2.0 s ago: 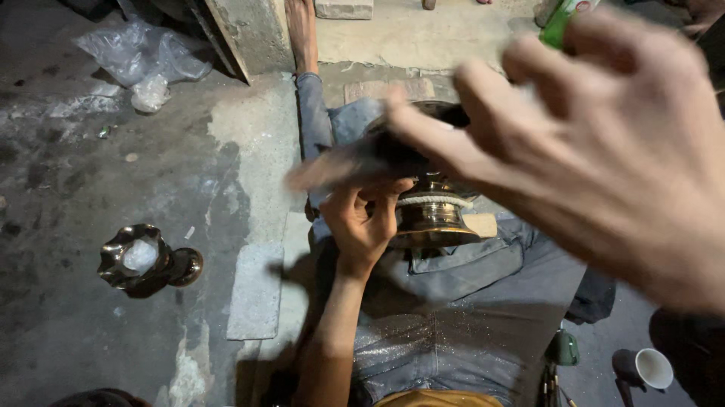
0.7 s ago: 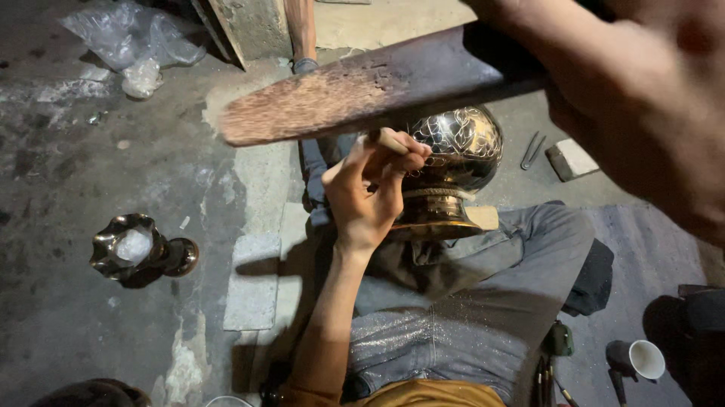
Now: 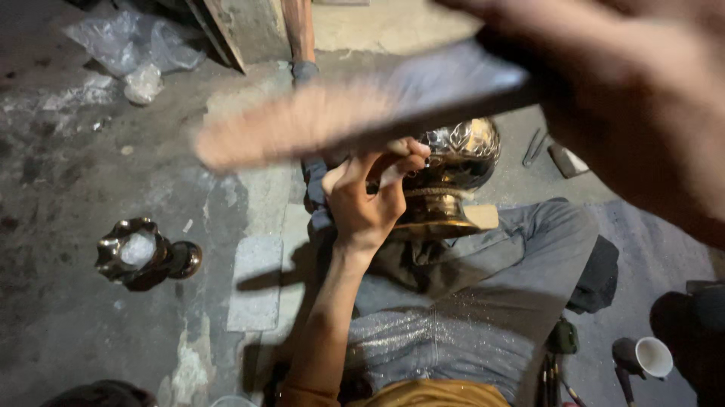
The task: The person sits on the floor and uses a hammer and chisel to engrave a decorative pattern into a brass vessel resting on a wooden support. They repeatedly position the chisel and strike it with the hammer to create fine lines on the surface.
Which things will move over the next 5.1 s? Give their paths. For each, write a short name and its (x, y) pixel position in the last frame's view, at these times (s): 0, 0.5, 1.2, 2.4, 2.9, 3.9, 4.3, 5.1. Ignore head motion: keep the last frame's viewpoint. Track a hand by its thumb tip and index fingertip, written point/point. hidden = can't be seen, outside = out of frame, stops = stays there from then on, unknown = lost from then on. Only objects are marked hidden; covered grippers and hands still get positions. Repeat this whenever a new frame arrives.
flat wooden striking stick (hammer): (419, 93) (618, 60) (584, 172) (438, 129) (416, 126) outside (562, 176) (526, 24)
thin metal chisel: (404, 148) (436, 147) (488, 178) hidden hidden (469, 150) (444, 150) (400, 151)
left hand: (404, 150)/(409, 148) (419, 156)/(436, 134) (429, 176)/(454, 169) (404, 162)/(415, 165) (410, 165)/(402, 152) (446, 161)/(469, 147) (449, 164)/(479, 158) (420, 156)/(414, 154)
right hand: (503, 82)/(453, 40) (546, 103)/(559, 33) (568, 147)/(604, 120) (550, 117)/(502, 60) (516, 92)/(461, 36) (609, 119)/(659, 65) (574, 163)/(591, 145) (606, 43)/(594, 6)

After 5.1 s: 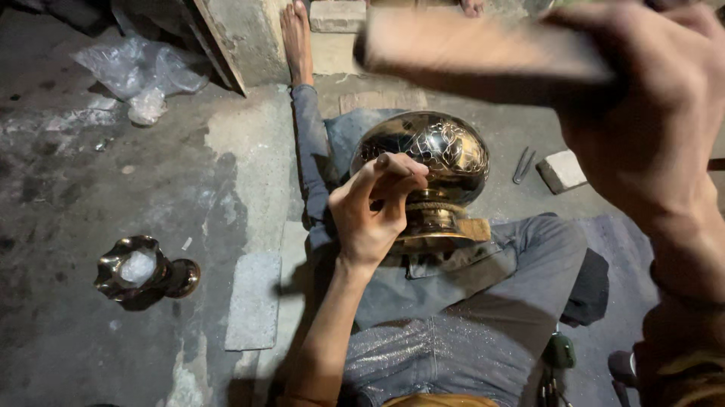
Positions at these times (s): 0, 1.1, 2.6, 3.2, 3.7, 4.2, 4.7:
flat wooden striking stick (hammer): (504, 59) (452, 132) (589, 134) (560, 227) (548, 217) (538, 215) (536, 216)
thin metal chisel: (397, 167) hidden (264, 198) (311, 235) (308, 223) (307, 227) (301, 233)
left hand: (415, 172)/(410, 170) (413, 174)/(418, 172) (281, 198)/(257, 191) (318, 225)/(311, 221) (316, 211)/(307, 205) (311, 213)/(308, 210) (304, 217)/(301, 216)
right hand: (572, 76)/(559, 46) (568, 87)/(489, 59) (572, 156)/(618, 111) (539, 246)/(566, 235) (534, 242)/(560, 224) (524, 240)/(549, 223) (522, 241)/(546, 223)

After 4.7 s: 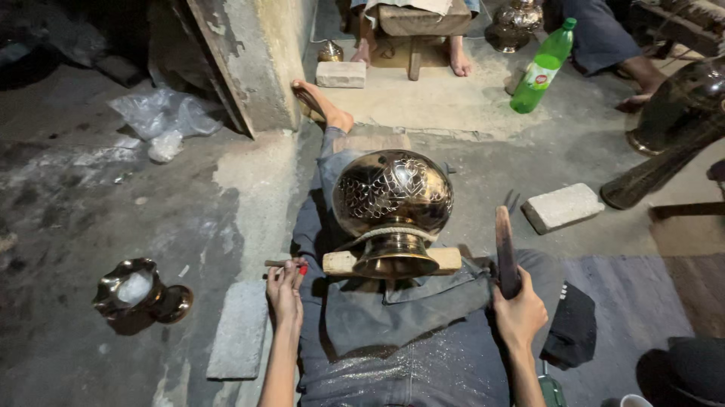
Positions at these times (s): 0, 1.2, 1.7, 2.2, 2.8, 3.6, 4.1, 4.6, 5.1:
flat wooden striking stick (hammer): (506, 256) (448, 261) (524, 265) (591, 288) (459, 292) (401, 291) (545, 222) (599, 123) (577, 139)
thin metal chisel: (284, 263) (331, 207) (309, 221) (311, 202) (321, 199) (345, 173) (436, 162) (454, 166) (476, 185)
left hand: (288, 248)/(286, 247) (347, 210)/(337, 202) (323, 225)/(314, 218) (329, 213)/(321, 203) (340, 209)/(327, 190) (362, 185)/(355, 170) (432, 181)/(447, 156) (441, 185)/(462, 150) (445, 193)/(489, 165)
right hand: (493, 279)/(516, 263) (450, 295)/(470, 261) (485, 299)/(512, 278) (535, 309)/(564, 314) (461, 309)/(469, 279) (432, 295)/(418, 261) (506, 257)/(536, 230) (546, 168)/(581, 141) (527, 189)/(545, 159)

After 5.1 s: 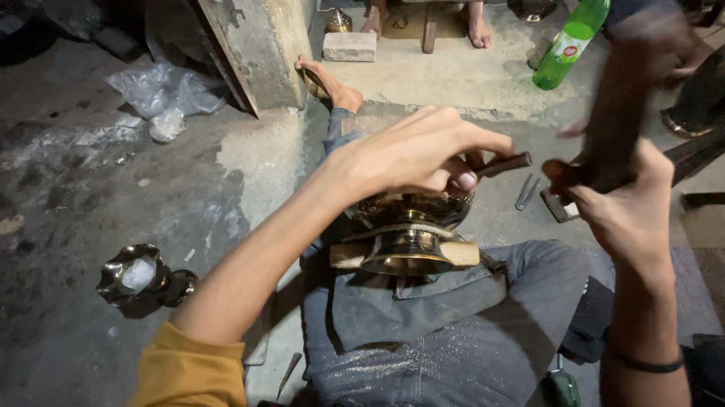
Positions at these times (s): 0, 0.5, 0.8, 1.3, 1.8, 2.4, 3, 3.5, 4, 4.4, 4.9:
flat wooden striking stick (hammer): (621, 113) (596, 150) (552, 141) (645, 51) (490, 89) (453, 115) (434, 130) (444, 106) (554, 60) (506, 46) (461, 32)
thin metal chisel: (496, 167) (493, 163) (492, 157) (459, 146) (432, 149) (424, 156) (425, 169) (397, 169) (410, 153) (411, 159) (428, 147)
left hand: (460, 175)/(512, 144) (455, 178)/(510, 148) (457, 175)/(494, 141) (443, 165)/(464, 130) (416, 172)/(425, 143) (416, 177)/(425, 149) (417, 179)/(427, 158) (417, 177)/(418, 167) (426, 170)/(416, 159) (422, 175)/(420, 166) (421, 168)/(431, 148)
right hand: (555, 172)/(579, 137) (551, 170)/(567, 163) (530, 169)/(549, 153) (566, 133)/(570, 102) (550, 109)/(511, 72) (514, 100)/(492, 81) (506, 101)/(491, 86) (514, 139)/(488, 92) (501, 120)/(530, 47) (561, 78)/(544, 47) (539, 88)/(504, 65)

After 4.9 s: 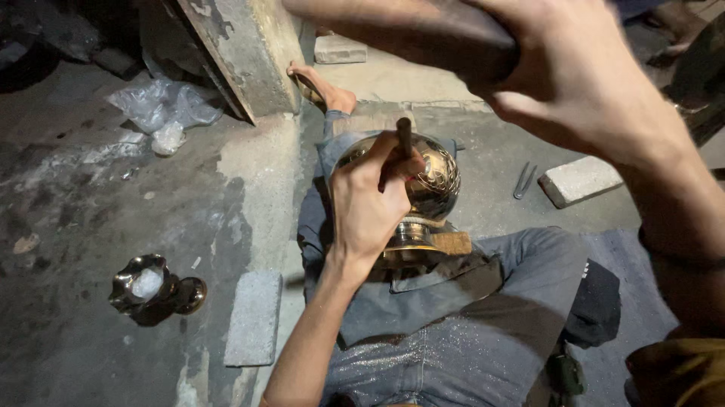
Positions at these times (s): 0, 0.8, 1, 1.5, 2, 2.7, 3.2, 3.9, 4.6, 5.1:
flat wooden striking stick (hammer): (425, 28) (496, 98) (496, 114) (593, 63) (518, 134) (518, 122) (502, 103) (551, 79) (413, 95) (496, 68)
thin metal chisel: (406, 141) (451, 141) (461, 143) (461, 152) (467, 153) (297, 96) (323, 124) (396, 149) (392, 144) (388, 151)
left hand: (401, 162)/(408, 142) (416, 165)/(448, 130) (413, 168)/(451, 143) (435, 173)/(452, 146) (420, 174)/(469, 140) (314, 96)/(307, 87) (344, 130)/(334, 117) (403, 162)/(393, 149) (393, 160)/(394, 138) (400, 166)/(392, 154)
right hand: (504, 76)/(469, 56) (522, 121)/(517, 87) (511, 141)/(512, 111) (516, 131)/(531, 94) (514, 144)/(507, 122) (471, 157)/(475, 145) (470, 160)/(479, 124) (498, 117)/(498, 89) (503, 109)/(493, 83) (510, 109)/(502, 80)

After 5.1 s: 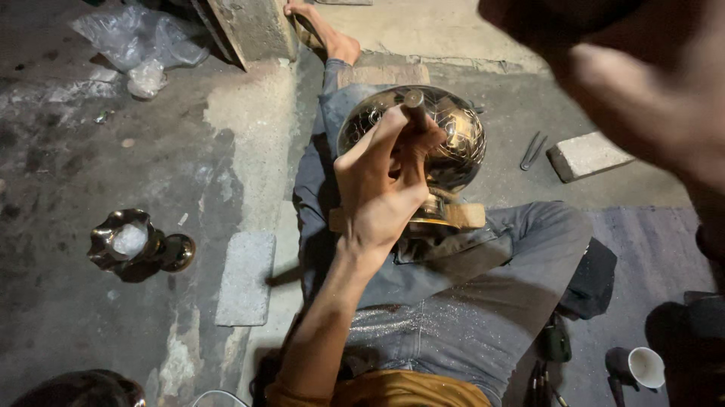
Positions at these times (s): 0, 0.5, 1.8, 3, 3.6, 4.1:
flat wooden striking stick (hammer): (555, 23) (440, 84) (516, 68) (526, 103) (576, 201) (556, 196)
thin metal chisel: (418, 114) (426, 125) (375, 144) (308, 75) (275, 135) (255, 236)
left hand: (429, 133)/(423, 118) (443, 130)/(423, 122) (388, 152)/(386, 152) (322, 72)/(313, 66) (290, 143)/(278, 132) (266, 235)/(259, 231)
right hand: (563, 76)/(558, 38) (520, 28)/(468, 7) (484, 111)/(479, 88) (492, 130)/(486, 107) (540, 211)/(544, 212) (530, 210)/(542, 215)

